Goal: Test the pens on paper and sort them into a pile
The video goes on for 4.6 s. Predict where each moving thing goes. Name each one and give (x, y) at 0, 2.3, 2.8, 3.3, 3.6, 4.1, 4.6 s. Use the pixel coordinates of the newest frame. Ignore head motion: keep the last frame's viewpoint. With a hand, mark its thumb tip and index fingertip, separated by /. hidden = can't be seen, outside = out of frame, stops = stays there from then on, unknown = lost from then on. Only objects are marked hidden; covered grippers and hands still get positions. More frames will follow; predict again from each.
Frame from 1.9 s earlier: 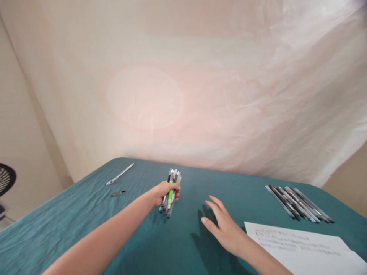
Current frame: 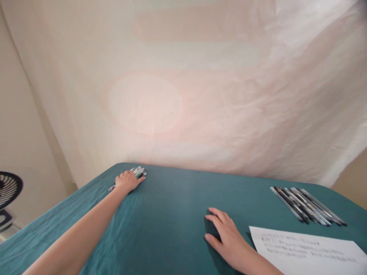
bundle of pens with a green one: (133, 174) (128, 182) stops
bundle of black and grey pens: (308, 205) (296, 201) (291, 200) (202, 205) (183, 203) (146, 182) (145, 176)
left hand: (144, 177)/(133, 175) (211, 221)/(216, 217) (212, 221)/(216, 217) (207, 195)/(212, 197) (195, 190)/(199, 194) (157, 180)/(157, 177) (153, 177)/(147, 173)
right hand: (209, 235)/(206, 219) (292, 205)/(295, 201) (285, 204)/(283, 199) unknown

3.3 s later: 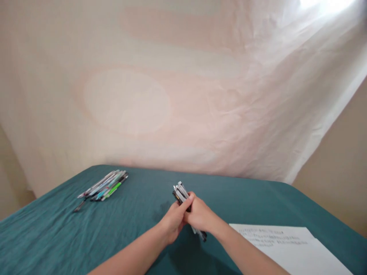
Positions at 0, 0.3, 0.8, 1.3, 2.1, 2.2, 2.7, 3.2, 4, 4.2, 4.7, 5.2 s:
bundle of black and grey pens: (188, 208) (170, 206) (131, 187) (127, 180) (128, 188) stops
left hand: (192, 197)/(197, 199) (181, 193)/(184, 197) (141, 184)/(140, 181) (136, 181)/(129, 177) (140, 184)/(131, 175) (138, 187)/(132, 176) (121, 213)/(119, 214) (137, 211)/(139, 208) (182, 214)/(186, 207) (181, 213)/(184, 209) (144, 190)/(146, 184) (145, 191)/(146, 188)

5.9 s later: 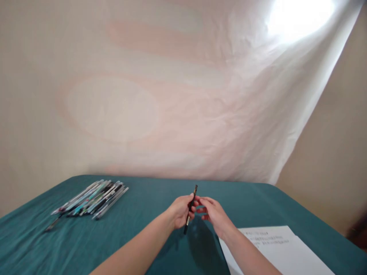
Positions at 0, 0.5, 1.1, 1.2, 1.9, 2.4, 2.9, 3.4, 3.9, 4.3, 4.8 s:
black pen: (190, 209) (200, 225) (198, 228) (198, 228) (199, 227) (200, 226) (199, 212) (200, 212) (201, 214) stops
black pen cap: (195, 192) (203, 204) (203, 205) (202, 204) (219, 193) stops
gold pen tip: hidden hidden hidden hidden (202, 204) (203, 203) (195, 193) (195, 194) stops
left hand: (194, 195)/(199, 199) (205, 205)/(208, 211) (204, 205)/(205, 212) (204, 205)/(206, 212) (203, 209)/(206, 213) (203, 207)/(208, 211) (197, 198)/(200, 196) (194, 196)/(197, 194) stops
right hand: (199, 201)/(195, 203) (204, 198)/(201, 205) (203, 199)/(200, 204) (203, 199)/(201, 204) (218, 190)/(220, 192) (219, 188)/(220, 192) (200, 209)/(200, 216) (201, 211)/(200, 219) (200, 213)/(200, 221) (200, 214)/(201, 221) (199, 215)/(203, 219)

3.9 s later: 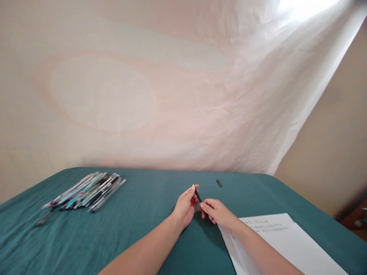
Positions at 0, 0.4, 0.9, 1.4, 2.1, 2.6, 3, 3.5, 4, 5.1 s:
black pen: (202, 205) (204, 206) (205, 207) (205, 205) (207, 206) (207, 206) (206, 205) (207, 204) (205, 207) (229, 190)
thin ink refill: hidden hidden hidden hidden hidden hidden hidden hidden (189, 190) (200, 205)
gold pen tip: (194, 186) (194, 186) (194, 187) (194, 187) (193, 188) (193, 188) (192, 186) (194, 187) (183, 183) (190, 186)
left hand: (194, 188)/(196, 186) (195, 188)/(197, 187) (196, 188)/(197, 187) (195, 188)/(196, 186) (194, 188)/(195, 187) (194, 188)/(195, 187) (193, 186)/(194, 185) (196, 188)/(196, 190) (186, 182)/(186, 187) (193, 187)/(194, 190)
right hand: (200, 203)/(201, 211) (200, 205)/(201, 212) (199, 206)/(203, 210) (201, 202)/(204, 210) (204, 198)/(203, 212) (204, 199)/(203, 211) (201, 204)/(207, 211) (202, 202)/(205, 210) (199, 208)/(205, 214) (224, 186)/(225, 188)

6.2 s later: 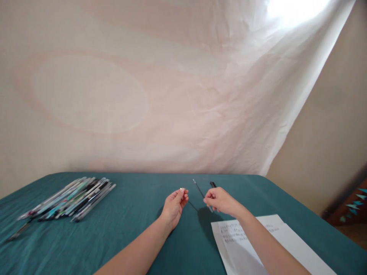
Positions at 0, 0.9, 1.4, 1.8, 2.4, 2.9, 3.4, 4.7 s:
thin ink refill: (202, 195) (227, 199) hidden hidden hidden hidden (222, 198) (222, 198)
gold pen tip: (182, 189) (189, 191) (193, 196) (195, 197) (215, 187) (215, 189) stops
translucent grey pen: hidden hidden hidden hidden hidden (93, 204) (93, 204) (171, 208)
left hand: (184, 190)/(186, 191) (191, 193)/(192, 191) (195, 198)/(198, 200) (196, 197)/(198, 206) (191, 194)/(190, 207) (189, 192)/(191, 204) (160, 194)/(159, 191) (188, 192)/(188, 200)
right hand: (207, 200)/(207, 203) (225, 194)/(224, 197) (197, 197)/(193, 195) (197, 196)/(196, 197) (216, 188)/(216, 189) (213, 187)/(211, 187) (185, 223)/(182, 226) (192, 203)/(188, 209)

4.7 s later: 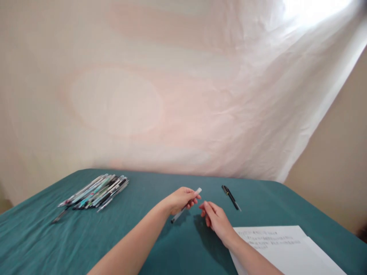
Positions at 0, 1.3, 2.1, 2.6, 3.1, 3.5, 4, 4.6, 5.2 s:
translucent grey pen: (185, 207) (200, 218) (200, 219) (202, 220) (201, 222) (200, 221) (200, 222) (201, 221) (197, 208)
clear pen cap: (198, 192) (208, 200) (209, 200) (214, 199) (219, 184) (220, 184) (220, 189) stops
left hand: (201, 193)/(200, 200) (213, 202)/(211, 212) (213, 200)/(211, 211) (209, 197)/(214, 212) (208, 203)/(208, 206) (210, 204)/(208, 207) (210, 204)/(209, 208) (210, 205)/(209, 208) (196, 193)/(197, 193)
right hand: (205, 204)/(200, 210) (212, 199)/(205, 201) (213, 199)/(206, 201) (218, 196)/(211, 197) (219, 184)/(216, 183) (220, 183)/(219, 182) (221, 184)/(218, 185) (223, 190)/(216, 185) (205, 203)/(205, 211)

